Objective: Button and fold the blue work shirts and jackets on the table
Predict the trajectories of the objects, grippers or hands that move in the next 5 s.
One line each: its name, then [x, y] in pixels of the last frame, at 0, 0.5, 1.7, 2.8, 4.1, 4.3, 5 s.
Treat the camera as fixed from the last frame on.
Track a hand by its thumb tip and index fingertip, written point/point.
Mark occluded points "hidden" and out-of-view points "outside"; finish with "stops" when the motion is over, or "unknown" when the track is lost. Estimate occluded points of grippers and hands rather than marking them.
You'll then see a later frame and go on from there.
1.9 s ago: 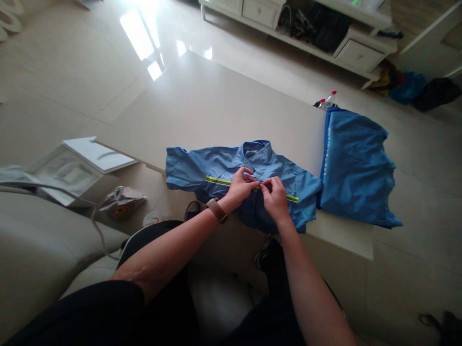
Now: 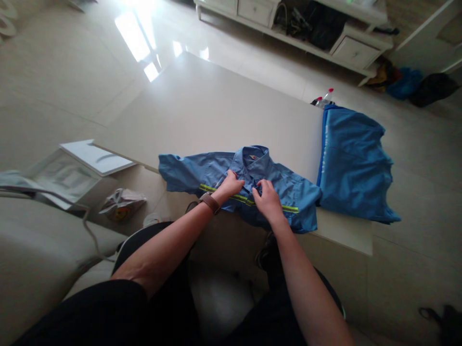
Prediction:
left hand: [242, 184]/[238, 176] [243, 185]/[240, 169] [242, 162]/[243, 164] [234, 158]/[236, 167] [233, 154]/[233, 162] [227, 153]/[226, 161] [228, 157]/[228, 157]
right hand: [253, 189]/[254, 186] [268, 189]/[272, 180] [277, 172]/[279, 172] [276, 159]/[274, 164] [276, 168]/[277, 170] [285, 164]/[284, 166] [262, 169]/[269, 161]

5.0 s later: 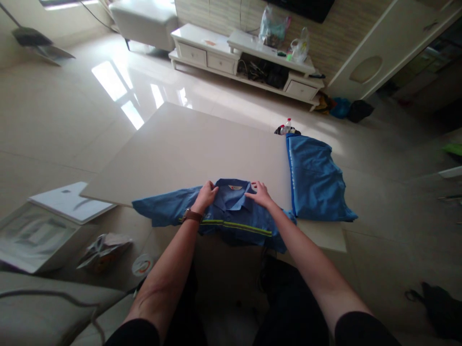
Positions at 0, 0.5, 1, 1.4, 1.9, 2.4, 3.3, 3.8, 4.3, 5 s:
blue short-sleeved work shirt with yellow stripe: [231, 220] [225, 222] [228, 231] [232, 186] [223, 186] [222, 188] [219, 189] [221, 190] [222, 189] [225, 191]
left hand: [215, 188]/[215, 188] [201, 199]/[194, 194] [182, 203]/[178, 205] [196, 100]/[188, 99] [219, 203]/[217, 190] [218, 209]/[215, 198] [220, 206]/[216, 197] [191, 177]/[184, 173] unknown
right hand: [245, 193]/[250, 185] [250, 207]/[257, 205] [281, 210]/[281, 212] [302, 122]/[305, 128] [253, 209]/[253, 200] [275, 168]/[277, 166] [270, 190]/[269, 183] [260, 198]/[259, 187] stops

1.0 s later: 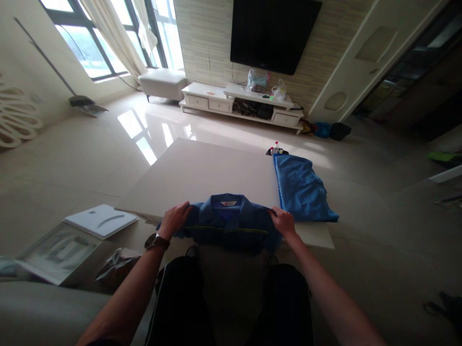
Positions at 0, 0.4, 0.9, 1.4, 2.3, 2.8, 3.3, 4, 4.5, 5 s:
blue short-sleeved work shirt with yellow stripe: [227, 228] [228, 192] [223, 197] [222, 198] [220, 200] [222, 200] [223, 200] [225, 201] [226, 199] [225, 197]
left hand: [192, 206]/[189, 209] [203, 138]/[198, 137] [220, 210]/[218, 200] [220, 215]/[217, 207] [221, 213]/[218, 207] [198, 190]/[192, 188] unknown
right hand: [268, 210]/[269, 212] [272, 145]/[276, 148] [249, 215]/[249, 207] [264, 180]/[266, 178] [262, 198]/[261, 193] [255, 206]/[254, 197] [254, 205]/[254, 197] [254, 203]/[254, 194] [251, 181]/[250, 179] [258, 201]/[259, 195]

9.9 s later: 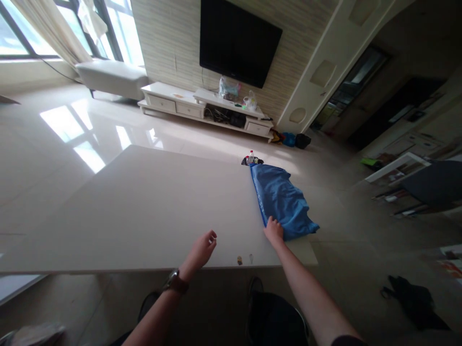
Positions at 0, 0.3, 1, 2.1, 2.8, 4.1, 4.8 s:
blue short-sleeved work shirt with yellow stripe: [283, 200] [283, 197] [275, 216] [209, 216] [126, 196] hidden hidden
stack of folded blue work clothes: [279, 205] [273, 207] [271, 222] [210, 222] [135, 202] hidden hidden
left hand: [216, 240]/[216, 240] [215, 241]/[217, 240] [227, 245]/[227, 245] [171, 245]/[169, 245] [130, 226]/[122, 217] unknown
right hand: [266, 228]/[269, 220] [278, 212]/[280, 211] [249, 243]/[248, 238] [217, 239]/[227, 225] [220, 273]/[216, 259] unknown

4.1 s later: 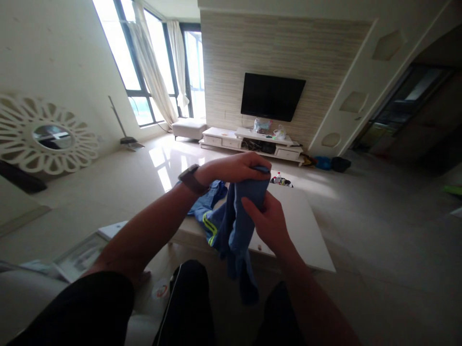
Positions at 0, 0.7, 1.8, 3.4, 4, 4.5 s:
blue short-sleeved work shirt with yellow stripe: [237, 223] [292, 227] [267, 183] [267, 177] [271, 168] [271, 221]
left hand: [268, 175]/[259, 174] [289, 302]/[260, 247] [234, 126]/[239, 125] [229, 150]/[233, 146] [214, 112]/[208, 111] [236, 128]/[232, 134]
right hand: [244, 198]/[247, 193] [333, 187]/[331, 188] [339, 131]/[338, 134] [341, 162]/[346, 154] outside [345, 142]/[349, 140]

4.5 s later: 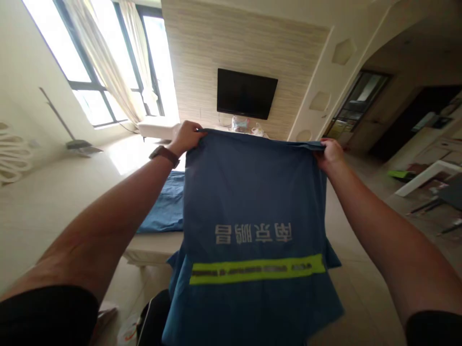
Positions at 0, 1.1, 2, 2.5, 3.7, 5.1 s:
blue short-sleeved work shirt with yellow stripe: [254, 231] [243, 218] [241, 218] [241, 217] [239, 216] [236, 221]
left hand: [206, 127]/[202, 134] [201, 249]/[207, 248] [236, 248]/[235, 258] [236, 245]/[239, 254] [236, 251]/[237, 253] [235, 242]/[239, 244]
right hand: [320, 140]/[324, 137] [282, 245]/[286, 244] [242, 250]/[238, 249] [243, 245]/[240, 248] [239, 248]/[237, 238] [239, 240]/[241, 243]

